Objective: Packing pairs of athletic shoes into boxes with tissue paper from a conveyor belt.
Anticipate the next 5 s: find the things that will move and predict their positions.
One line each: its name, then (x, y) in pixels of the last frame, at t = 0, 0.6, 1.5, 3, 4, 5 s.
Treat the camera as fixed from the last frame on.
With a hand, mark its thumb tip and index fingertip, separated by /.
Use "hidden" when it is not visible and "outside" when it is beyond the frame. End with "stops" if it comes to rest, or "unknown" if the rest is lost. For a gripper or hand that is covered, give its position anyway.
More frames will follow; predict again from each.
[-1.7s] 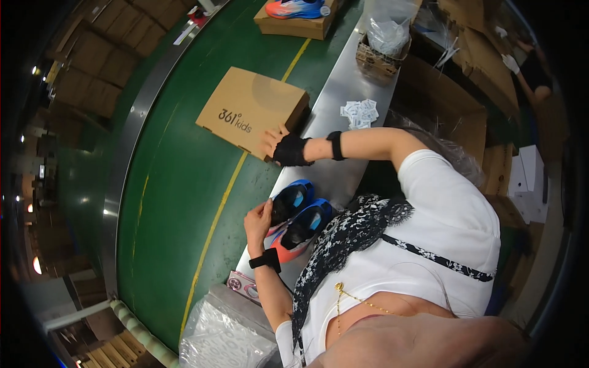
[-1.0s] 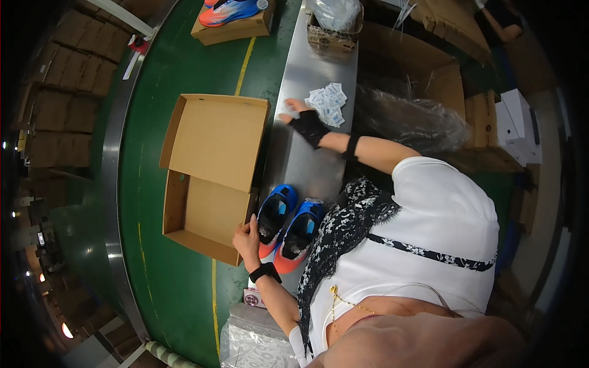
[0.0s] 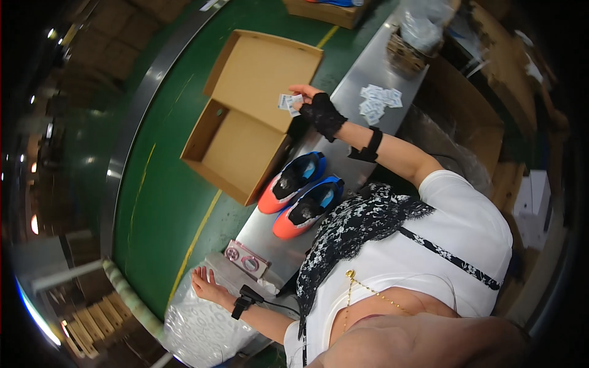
blue and orange sneaker: (308, 208) (308, 208) (308, 208) (306, 218) (305, 219) (229, 193)
patterned white tissue sheet: hidden hidden (171, 236) (229, 112) (231, 119) (225, 103)
small white desiccant packet: (286, 101) (257, 136) hidden hidden hidden hidden
small white desiccant packet: (295, 107) hidden hidden (342, 135) stops
left hand: (193, 274)/(195, 270) (225, 303)/(214, 307) (179, 165)/(175, 161) (232, 167)/(217, 182) (229, 174)/(229, 182) (224, 206)/(224, 201)
right hand: (295, 104)/(290, 91) (257, 124)/(273, 126) (222, 175)/(216, 148) (333, 206)/(330, 203) (332, 212)/(337, 209) (284, 177)/(287, 168)

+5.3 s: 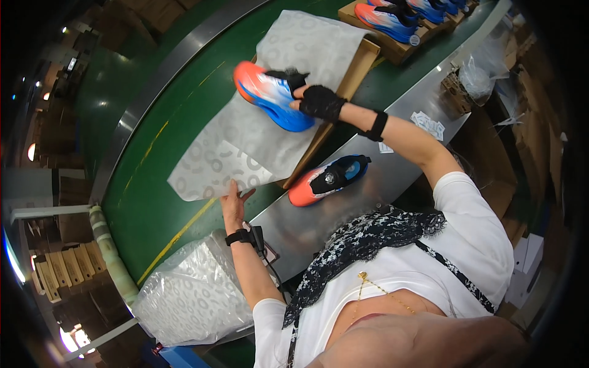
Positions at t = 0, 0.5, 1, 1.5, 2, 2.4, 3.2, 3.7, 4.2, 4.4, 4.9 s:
brown cardboard shoebox: (318, 124) (318, 124) (318, 124) (318, 124) (318, 124) (318, 124) (278, 94) (278, 94) (264, 106) (267, 118) (283, 108)
blue and orange sneaker: (274, 97) (267, 154) (279, 162) hidden hidden hidden hidden hidden hidden hidden hidden
blue and orange sneaker: (329, 180) (329, 180) (329, 180) (329, 180) (319, 177) (245, 124) (250, 122) (252, 130) hidden hidden hidden
patterned white tissue sheet: (267, 120) (276, 99) (275, 96) (284, 93) (286, 79) (286, 79) (286, 79) (286, 79) hidden hidden hidden
left hand: (232, 180)/(235, 175) (228, 149)/(235, 145) (244, 148)/(248, 146) (284, 150)/(259, 142) (314, 197)/(296, 178) (234, 139)/(246, 135) (268, 136)/(242, 138) (274, 141)/(250, 132) (229, 163)/(238, 157) (251, 163)/(253, 160) (248, 158)/(258, 151)
right hand: (293, 108)/(299, 104) (270, 156)/(279, 153) (275, 147)/(265, 143) (345, 149)/(343, 131) (343, 183)/(333, 159) (322, 135)/(321, 136) (315, 136)/(314, 134) (312, 140)/(311, 138) (325, 130)/(308, 118) (322, 139)/(302, 134) (321, 128)/(302, 119)

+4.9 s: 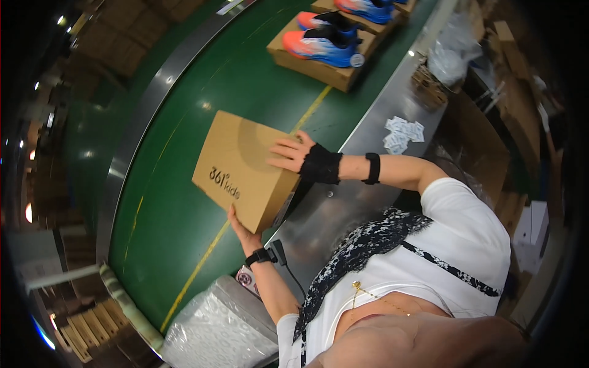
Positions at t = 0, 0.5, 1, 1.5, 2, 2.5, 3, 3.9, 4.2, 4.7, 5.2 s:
brown cardboard shoebox: (247, 170) (197, 331) hidden hidden hidden hidden hidden hidden hidden hidden hidden
brown cardboard shoebox: (318, 64) (322, 63) (317, 103) (314, 124) (314, 124) (314, 124) (290, 113) (278, 132) (278, 129) (274, 131) (274, 133)
blue and orange sneaker: (321, 47) (321, 47) (281, 114) (282, 141) (307, 236) (308, 231) (326, 230) stops
blue and orange sneaker: (327, 23) (327, 23) (316, 88) (307, 114) (290, 207) (283, 205) (305, 211) stops
small white desiccant packet: (362, 165) (362, 165) (362, 165) (362, 165) (362, 165) (362, 165) (337, 155) (291, 139) (246, 138) stops
left hand: (232, 206)/(241, 195) (220, 315)/(217, 303) (233, 343)/(229, 337) (261, 208)/(250, 200) (269, 201)/(265, 193) (275, 212)/(273, 200) (293, 185)/(272, 176) (204, 287)/(202, 282) (225, 318)/(217, 323) (216, 324)/(216, 326) (203, 335)/(207, 337)
right hand: (295, 163)/(274, 159) (341, 75)/(347, 79) (305, 159)/(307, 158) (294, 146)/(295, 129) (316, 224)/(311, 205) (329, 231)/(324, 220) (306, 153)/(296, 134) (302, 154)/(299, 138) (293, 185)/(288, 178) (292, 186)/(286, 182) (291, 197)/(286, 188)

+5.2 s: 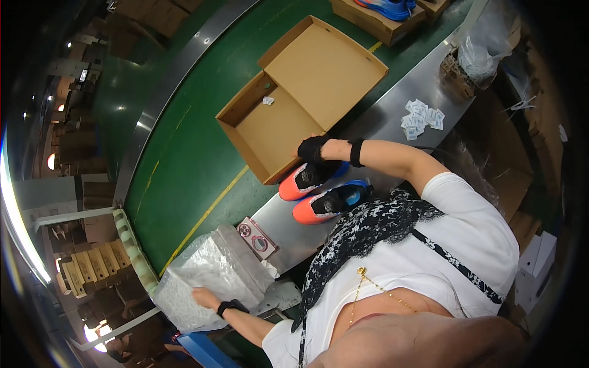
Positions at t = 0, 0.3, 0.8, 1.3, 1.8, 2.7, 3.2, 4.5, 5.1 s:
brown cardboard shoebox: (297, 99) (267, 109) stops
blue and orange sneaker: (312, 179) (312, 179) (312, 179) (312, 179) (312, 179) (312, 179) (312, 179) (273, 157) (264, 125)
patterned white tissue sheet: (193, 290) (185, 225) (280, 110) (302, 100) (297, 89) (277, 97) (281, 93) stops
left hand: (195, 285)/(198, 289) (170, 216)/(173, 212) (268, 140)/(249, 125) (238, 175)/(235, 180) (254, 157)/(254, 155) (261, 137)/(262, 132) (288, 153)/(280, 146) (261, 178)/(266, 171) (248, 147)/(259, 145)
right hand: (305, 163)/(302, 155) (294, 177)/(284, 163) (353, 42)/(366, 29) (399, 43)/(417, 41) (349, 201)/(353, 198) (282, 153)/(284, 146) (340, 171)/(337, 162) (272, 124)/(278, 138) (305, 128)/(307, 112)

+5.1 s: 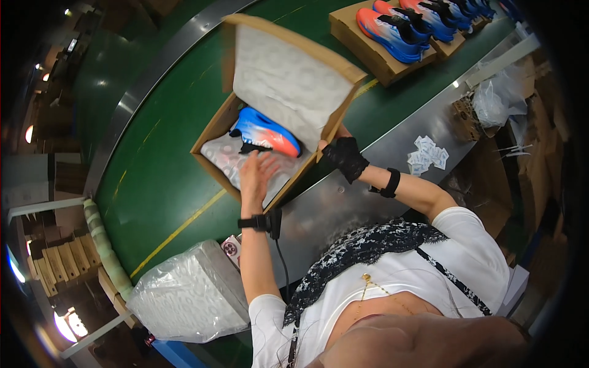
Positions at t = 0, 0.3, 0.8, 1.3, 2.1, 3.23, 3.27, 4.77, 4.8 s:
brown cardboard shoebox: (271, 120) (252, 150) (245, 159) hidden hidden hidden hidden hidden hidden
brown cardboard shoebox: (380, 55) (380, 55) (380, 55) (373, 54) (335, 98) (341, 100) (339, 101) (359, 124) (359, 124)
blue and orange sneaker: (389, 36) (389, 36) (389, 36) (389, 36) (332, 100) (339, 228) stops
blue and orange sneaker: (401, 20) (401, 20) (401, 20) (401, 20) (354, 76) (326, 210) (326, 210) (316, 209) (316, 209)
left hand: (248, 157)/(257, 155) (232, 189)/(239, 185) (221, 203)/(231, 187) (191, 268)/(193, 251) (240, 208)/(232, 198) (315, 189)/(306, 185) (316, 189)/(306, 185) (233, 233)/(222, 235) (224, 248)/(213, 251)
right hand: (318, 146)/(321, 127) (301, 167)/(283, 160) (306, 145)/(293, 128) (370, 69)/(375, 81) (342, 121)/(342, 102) (333, 154)/(327, 147) (332, 140)/(324, 129) (363, 125)/(362, 112) (357, 119)/(354, 108)

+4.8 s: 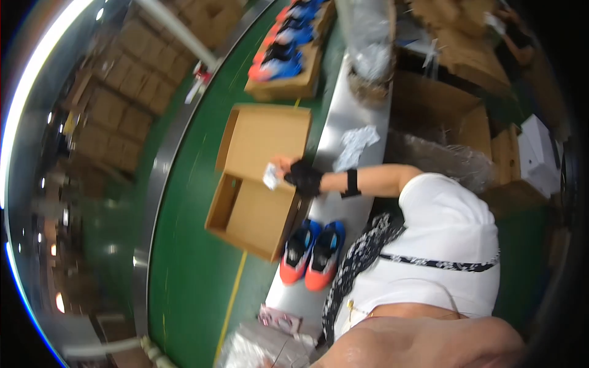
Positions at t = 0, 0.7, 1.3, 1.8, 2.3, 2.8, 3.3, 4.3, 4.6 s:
blue and orange sneaker: (325, 255) (325, 255) (325, 255) (325, 255) (325, 255) (325, 255) (258, 250) hidden hidden
blue and orange sneaker: (299, 251) (299, 251) (299, 251) (299, 251) (299, 251) (299, 251) (299, 251) (290, 259) (296, 256)
patterned white tissue sheet: hidden hidden outside (224, 266) (253, 187) (263, 180) (254, 192) (246, 197) (246, 197)
small white desiccant packet: (271, 176) (257, 212) (257, 212) hidden hidden hidden hidden hidden hidden
left hand: (264, 328)/(258, 335) (262, 366)/outside outside (211, 238)/(197, 236) (245, 277)/(229, 285) (248, 270)/(250, 267) (243, 290)/(243, 288) (281, 258)/(271, 254) (316, 266)/(286, 254)
right hand: (275, 176)/(270, 169) (324, 193)/(321, 189) (304, 197)/(294, 189) (238, 202)/(236, 192) (297, 82)/(308, 75) (321, 213)/(318, 214) (284, 240)/(288, 235) (302, 249)/(301, 247) (309, 245)/(296, 242)

